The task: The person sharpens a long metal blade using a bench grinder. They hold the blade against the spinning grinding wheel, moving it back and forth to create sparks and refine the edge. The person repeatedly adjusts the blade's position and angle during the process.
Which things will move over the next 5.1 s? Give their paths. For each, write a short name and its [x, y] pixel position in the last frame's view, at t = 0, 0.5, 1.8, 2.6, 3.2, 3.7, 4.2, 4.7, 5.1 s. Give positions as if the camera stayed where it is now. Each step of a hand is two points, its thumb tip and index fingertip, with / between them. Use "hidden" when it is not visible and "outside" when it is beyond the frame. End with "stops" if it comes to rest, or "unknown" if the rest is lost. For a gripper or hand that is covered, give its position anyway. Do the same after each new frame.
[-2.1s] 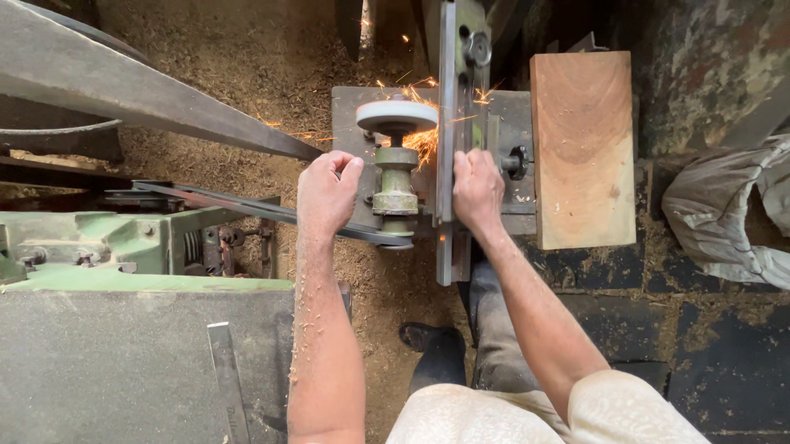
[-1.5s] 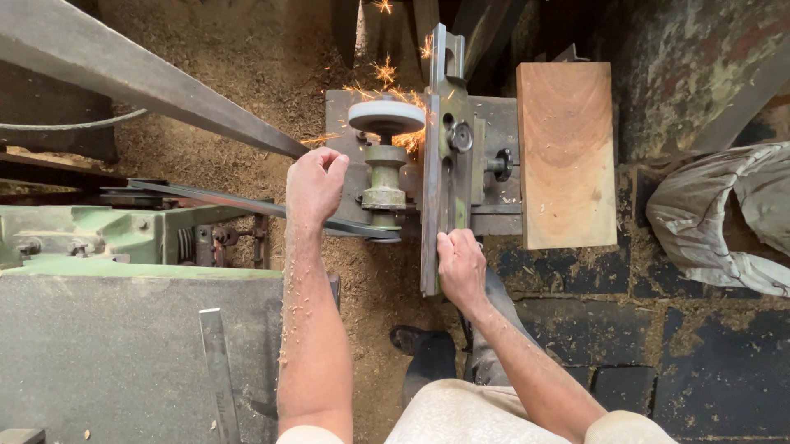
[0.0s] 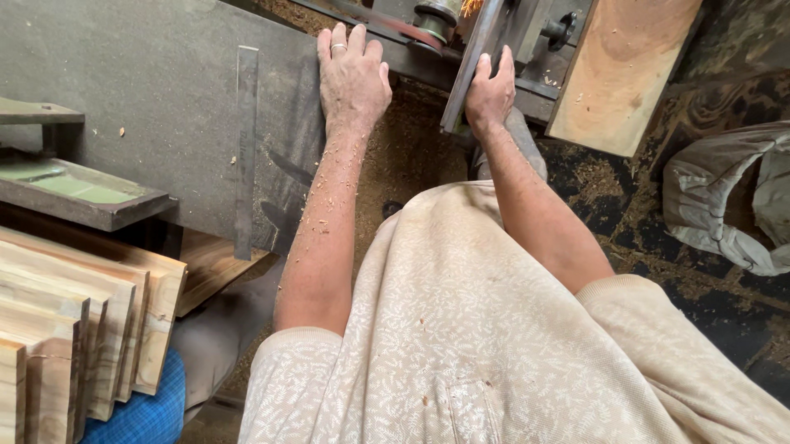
long metal blade clamped in green sliding holder: [486, 31] [497, 16] outside outside outside outside outside outside outside
black adjustment knob: [562, 31] [562, 31] [562, 31] [562, 31] [562, 31] [561, 37] [560, 43] [559, 48] [558, 38]
right hand: [486, 55]/[511, 45] [498, 33]/[521, 24] outside outside outside outside outside [556, 20]/[549, 38] [564, 23]/[550, 42]

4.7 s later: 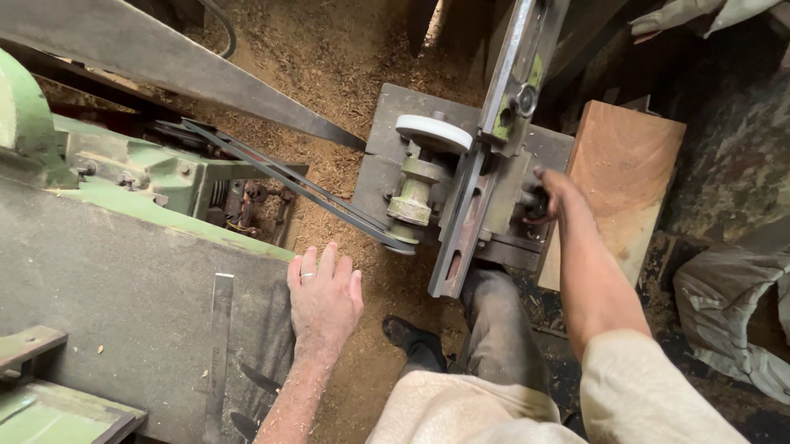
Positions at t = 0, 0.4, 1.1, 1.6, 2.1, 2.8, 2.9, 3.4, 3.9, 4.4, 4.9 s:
long metal blade clamped in green sliding holder: [526, 37] [526, 37] [521, 58] [520, 67] [519, 68] [518, 68] [518, 69] [516, 77] [513, 87] [508, 98] [502, 110]
left hand: [357, 275]/[344, 260] [364, 269]/[347, 252] [373, 201]/[359, 216] [373, 199]/[362, 213] [373, 198]/[362, 212] [371, 198]/[361, 211] stops
right hand: [534, 162]/[530, 175] [541, 167]/[530, 181] [514, 80]/[517, 93] [514, 90]/[514, 104] [511, 91]/[513, 106] [507, 103]/[508, 118] [507, 104]/[508, 119] [504, 114]/[504, 130] [498, 129]/[500, 144] [491, 144]/[493, 156] [484, 156]/[488, 169]

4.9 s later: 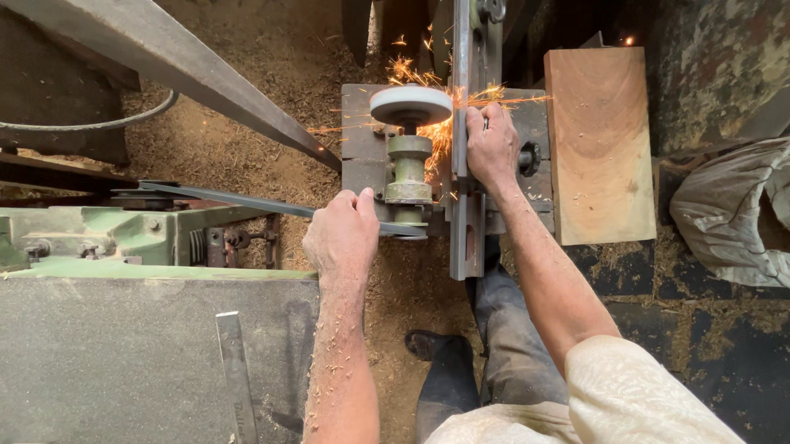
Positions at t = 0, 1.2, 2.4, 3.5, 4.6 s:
long metal blade clamped in green sliding holder: [472, 65] [471, 126] [472, 189] [472, 194] [476, 6]
right hand: [473, 108]/[481, 123] [471, 176]/[480, 187] [471, 241]/[478, 249] [474, 231]/[477, 249] [483, 36]/[482, 74]

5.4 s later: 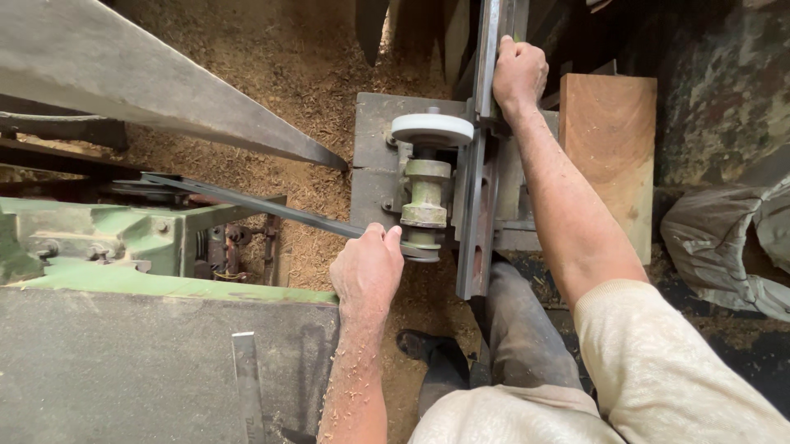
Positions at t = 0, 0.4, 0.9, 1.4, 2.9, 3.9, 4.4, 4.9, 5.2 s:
long metal blade clamped in green sliding holder: [497, 20] [495, 34] [494, 47] [497, 53] [488, 171] [482, 226] [478, 247] [468, 228] [460, 233]
left hand: [395, 227]/[381, 241] [394, 222]/[381, 239] [397, 223]/[382, 237] [395, 225]/[381, 238] [390, 230]/[375, 239] [390, 233]/[376, 242] [387, 232]/[372, 238] [394, 312]/[373, 291] [386, 314]/[364, 291]
right hand: [506, 36]/[504, 70] [505, 47]/[503, 70] [503, 65]/[502, 87] [503, 83]/[499, 104] [484, 222]/[487, 234] [478, 279]/[482, 287] [472, 288]/[485, 287] [461, 262]/[483, 238] [460, 265]/[481, 240]

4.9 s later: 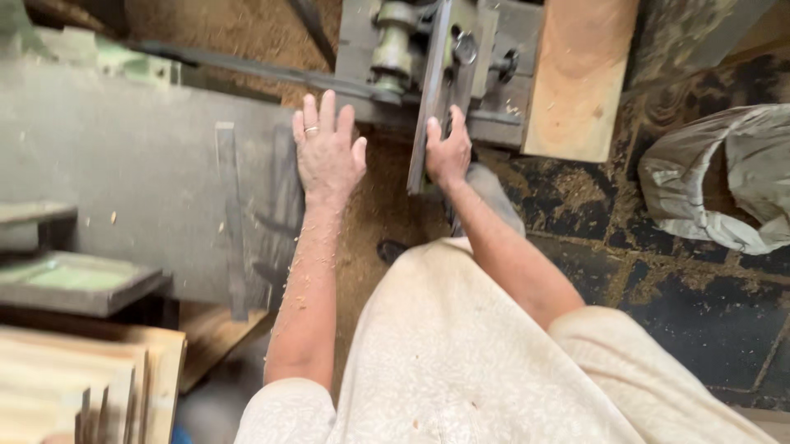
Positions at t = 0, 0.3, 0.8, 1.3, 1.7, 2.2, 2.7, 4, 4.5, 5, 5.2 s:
long metal blade clamped in green sliding holder: [442, 89] [435, 96] [437, 98] [441, 92] [443, 85] [443, 75] [445, 69] [445, 46] [446, 40] [449, 32] [451, 27]
left hand: [364, 134]/[347, 107] [359, 146]/[340, 115] [358, 144]/[343, 121] stops
right hand: [433, 120]/[456, 105] [432, 125]/[454, 109] [436, 118]/[458, 102] [439, 113]/[462, 98] [439, 108]/[462, 95] [442, 99]/[464, 87] [442, 92]/[465, 82] [443, 69]/[466, 61] [447, 59]/[469, 51] [448, 50]/[470, 42] [449, 46]/[471, 38]

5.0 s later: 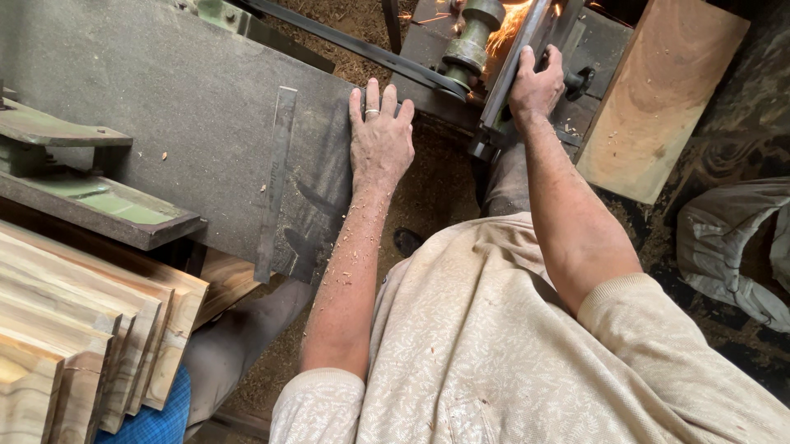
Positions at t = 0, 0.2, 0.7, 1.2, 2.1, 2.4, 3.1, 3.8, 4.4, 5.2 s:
long metal blade clamped in green sliding holder: [533, 30] [537, 25] [539, 19] [542, 9] outside outside outside outside outside outside
right hand: [527, 49]/[552, 45] [530, 46]/[554, 41] [536, 36]/[560, 31] [540, 24]/[561, 21] [551, 2]/[566, 2] outside outside outside outside outside

